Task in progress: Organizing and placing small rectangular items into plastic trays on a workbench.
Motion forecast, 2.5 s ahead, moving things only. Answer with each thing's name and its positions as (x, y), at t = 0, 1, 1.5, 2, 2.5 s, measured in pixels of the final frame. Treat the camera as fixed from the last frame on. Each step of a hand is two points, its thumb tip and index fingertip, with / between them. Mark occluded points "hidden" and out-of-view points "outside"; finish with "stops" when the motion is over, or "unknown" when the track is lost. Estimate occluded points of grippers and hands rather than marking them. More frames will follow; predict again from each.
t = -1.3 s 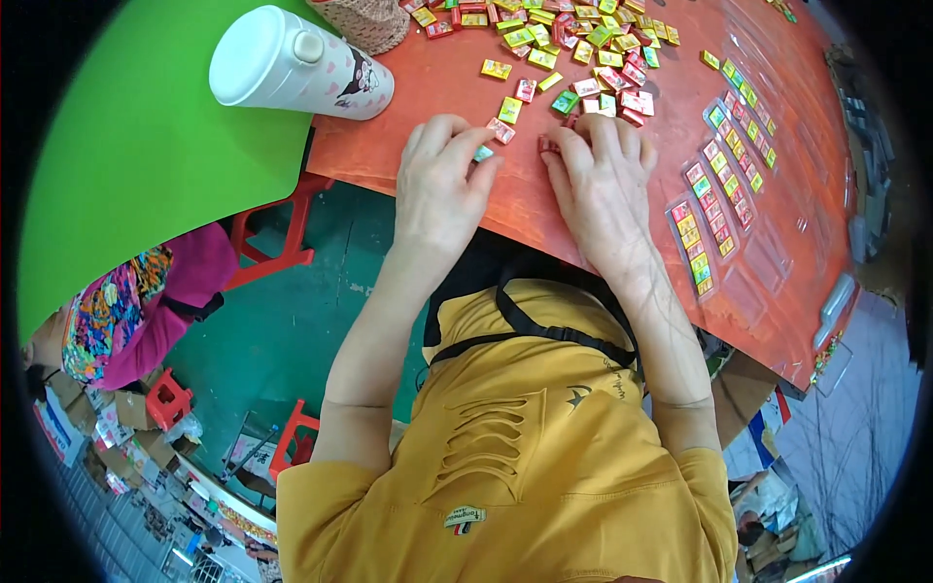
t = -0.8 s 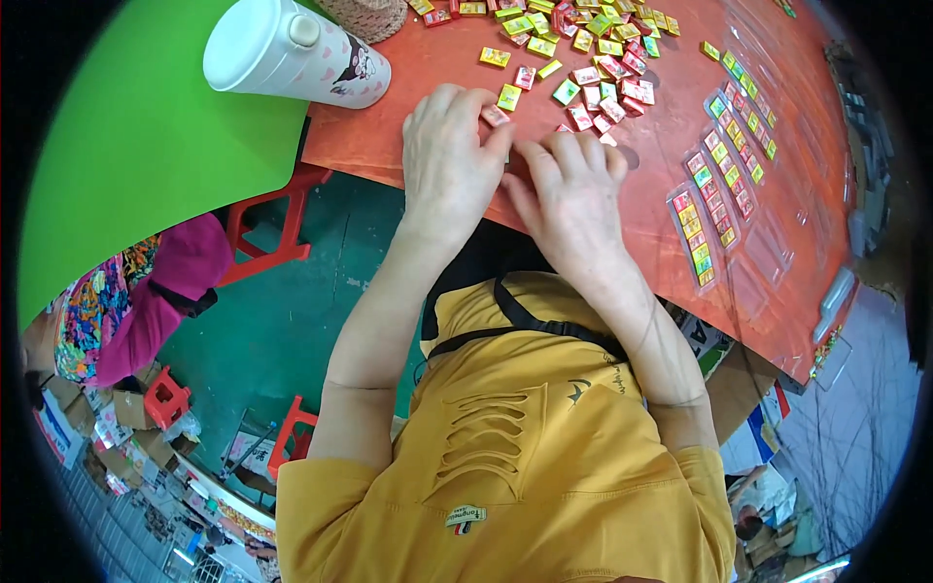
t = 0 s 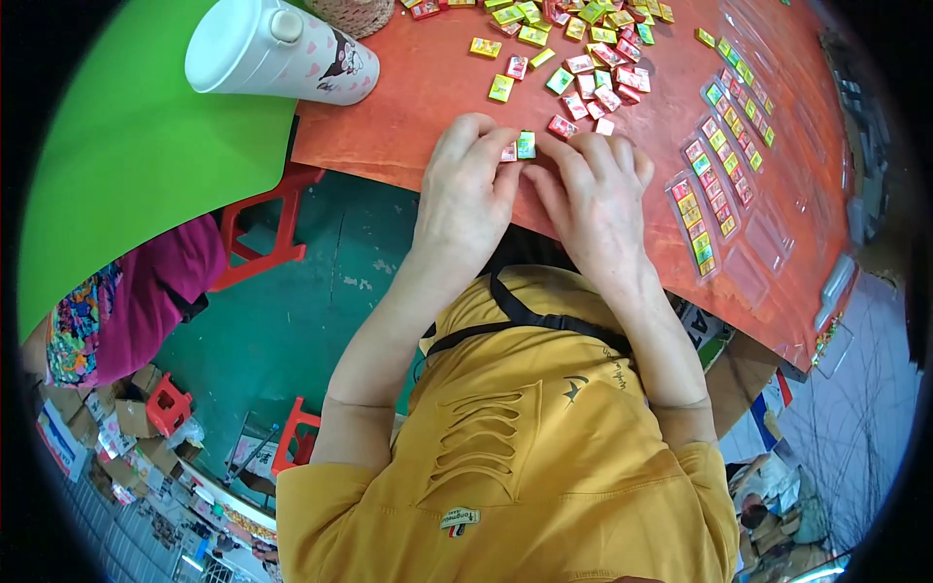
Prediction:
small green and blue box: (526, 144) (512, 139) (505, 137) stops
small pink box: (507, 152) hidden hidden (484, 138) (484, 138)
small red box: (561, 128) (554, 163) (518, 133) stops
small pale pink box: (604, 128) (570, 159) (534, 128) stops
small red and pink box: (574, 106) (574, 106) (571, 110) (556, 131) (556, 131)
small green box: (560, 82) (560, 82) (560, 82) (565, 80) (580, 118)
small yellow box: (500, 89) (500, 89) (500, 89) (500, 89) (479, 87)
left hand: (515, 164)/(509, 138) (562, 180)/(562, 146) (533, 147)/(518, 120) (525, 137)/(500, 97) (478, 103)/(462, 92)
right hand: (546, 167)/(551, 145) (585, 176)/(581, 141) (589, 131)/(579, 98) (567, 106)/(572, 85) (583, 125)/(583, 101)

